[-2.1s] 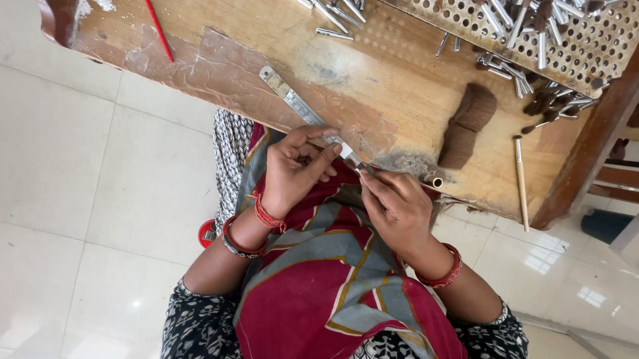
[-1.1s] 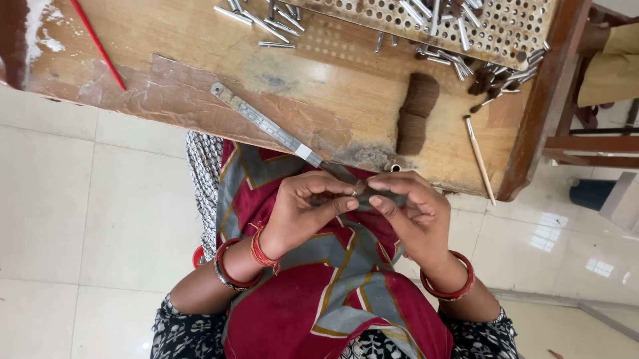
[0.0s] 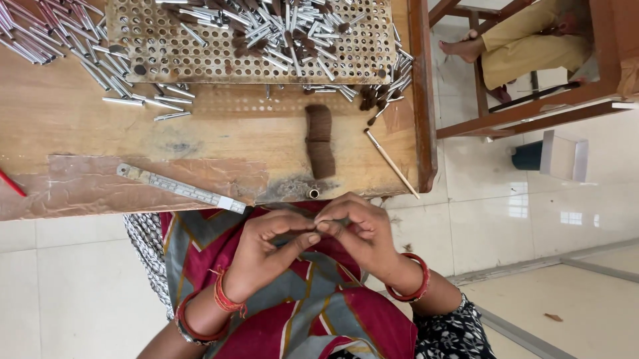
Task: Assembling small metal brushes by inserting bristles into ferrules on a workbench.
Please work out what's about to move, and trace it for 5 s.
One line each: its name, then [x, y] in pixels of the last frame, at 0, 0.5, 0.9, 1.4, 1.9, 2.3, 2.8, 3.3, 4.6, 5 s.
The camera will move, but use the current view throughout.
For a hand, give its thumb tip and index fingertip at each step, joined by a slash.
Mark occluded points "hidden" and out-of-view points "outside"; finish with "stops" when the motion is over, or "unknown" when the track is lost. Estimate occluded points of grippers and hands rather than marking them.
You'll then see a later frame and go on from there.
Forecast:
silver ferrule with brown bristles: [316, 227] [348, 170] [372, 127] stops
small tuft of brown bristles: hidden hidden hidden hidden [333, 183] [326, 192] [327, 206] [325, 225] [320, 195] [316, 204]
left hand: [315, 238]/[315, 228] [320, 164]/[323, 151] [323, 170]/[325, 159] [322, 178]/[323, 153] [323, 181]/[322, 151] [325, 168]/[322, 144] [289, 207]/[283, 198] [318, 229]/[317, 226] [309, 206]/[315, 194] [310, 210]/[308, 175]
right hand: [323, 225]/[325, 224] [363, 192]/[346, 178] [358, 193]/[334, 182] [341, 193]/[334, 187] [340, 196]/[331, 186] [336, 200]/[333, 190] [334, 206]/[331, 200] [332, 229]/[327, 222] [328, 205]/[325, 192] [325, 218]/[323, 197]

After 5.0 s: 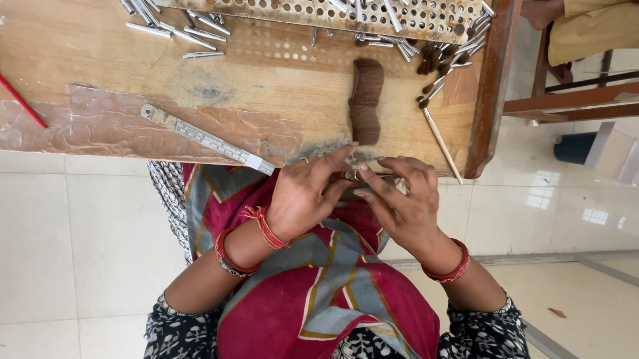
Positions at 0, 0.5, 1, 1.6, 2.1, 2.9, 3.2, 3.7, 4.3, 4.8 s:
small brass cylinder mould: [351, 176] [360, 181] [357, 166] [357, 166] [353, 164] stops
silver metal ferrule: [203, 55] [203, 55] [203, 55] [203, 55] [203, 55] [203, 55] [203, 55] [203, 55] [203, 55] [227, 61]
small tuft of brown bristles: [354, 175] [362, 181] [357, 166] [358, 166] [354, 162] [361, 197] [358, 198] [352, 203] [363, 204] [365, 195]
left hand: [346, 180]/[352, 142] [347, 188]/[355, 144] [354, 181]/[347, 159] [351, 173]/[347, 159] [347, 173]/[344, 159] [348, 198]/[358, 195] [350, 200]/[354, 199] [347, 203]/[347, 202] [304, 151]/[305, 146] [213, 67]/[206, 58]
right hand: [360, 191]/[364, 168] [361, 190]/[364, 164] [364, 174]/[359, 155] [361, 173]/[358, 153] [357, 170]/[355, 153] [373, 198]/[371, 191] [373, 199]/[369, 192] [363, 212]/[357, 188] [368, 204]/[366, 196] [373, 195]/[371, 186]

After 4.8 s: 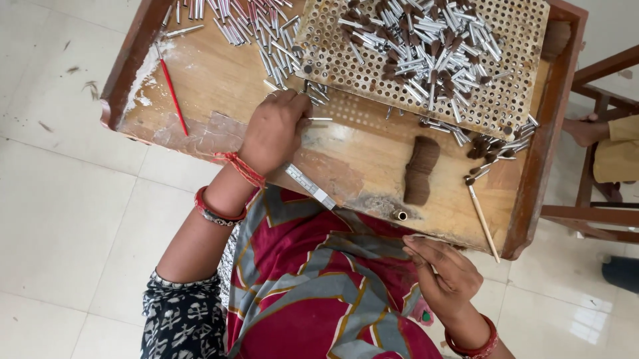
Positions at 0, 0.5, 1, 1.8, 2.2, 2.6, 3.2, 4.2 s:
silver metal ferrule: [318, 120] [310, 132] [365, 285] [323, 164] [348, 190] [369, 214] [397, 245] [394, 240]
left hand: [305, 122]/[303, 115] [296, 137]/[303, 129] [347, 267]/[348, 263] [315, 179]/[322, 174] outside outside [390, 235]/[389, 231] [389, 230]/[386, 225]

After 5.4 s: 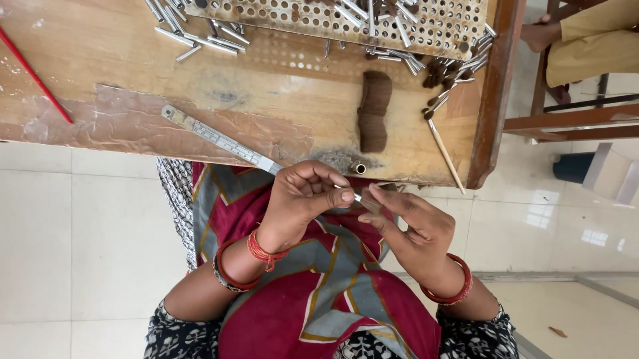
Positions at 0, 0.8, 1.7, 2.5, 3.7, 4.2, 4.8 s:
silver metal ferrule: [349, 193] [359, 196] [341, 169] [352, 169] [361, 180] [365, 183] [331, 190]
thin wooden stick: [446, 157] [446, 157] [443, 135] [383, 191] [434, 143] stops
left hand: [344, 194]/[341, 183] [345, 195]/[341, 189] [341, 172]/[341, 165] [348, 171]/[346, 163] [361, 190]/[359, 181] [360, 195]/[360, 183] [297, 210]/[304, 195]
right hand: [369, 216]/[376, 187] [361, 218]/[376, 192] [445, 148]/[449, 133] [392, 200]/[392, 190] [368, 186]/[371, 179] [374, 185]/[376, 179] [332, 200]/[333, 186]

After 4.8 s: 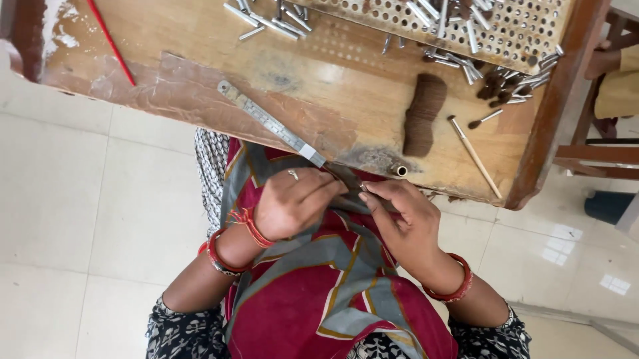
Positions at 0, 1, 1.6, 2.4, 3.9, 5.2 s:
silver metal ferrule: [364, 187] [328, 169] [349, 184] [387, 193] [478, 133] [478, 133]
small tuft of brown bristles: hidden hidden hidden hidden [415, 166] [402, 185]
left hand: [329, 202]/[340, 188] [286, 169]/[298, 145] [347, 190]/[347, 179] [385, 205]/[382, 199] [408, 154]/[428, 121] [385, 177]/[383, 162]
right hand: [366, 197]/[370, 183] [331, 182]/[328, 170] [363, 201]/[362, 189] [393, 192]/[391, 191] [418, 175]/[419, 166] [411, 185]/[412, 180]

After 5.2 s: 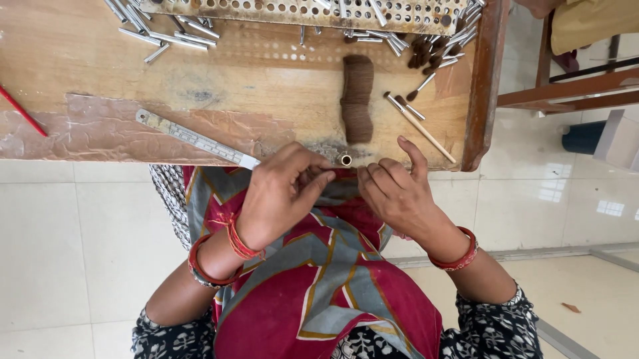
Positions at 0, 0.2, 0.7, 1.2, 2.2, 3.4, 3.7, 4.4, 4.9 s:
small tuft of brown bristles: [355, 176] [351, 189] [352, 198] [365, 176] [352, 170] [354, 166] [352, 166] [349, 162] [348, 162]
left hand: [328, 174]/[322, 160] [345, 197]/[345, 177] [352, 201]/[348, 203] [338, 183]/[332, 170] [341, 176]/[341, 142] [349, 177]/[339, 155] [350, 177]/[340, 155] [339, 170]/[338, 157] [341, 173]/[338, 161]
right hand: [365, 174]/[364, 169] [361, 194]/[361, 184] [353, 211]/[356, 190] [374, 180]/[376, 170] [360, 185]/[362, 161] [357, 170]/[354, 152] [356, 174]/[351, 157] [355, 178]/[352, 149] [350, 166]/[346, 155]

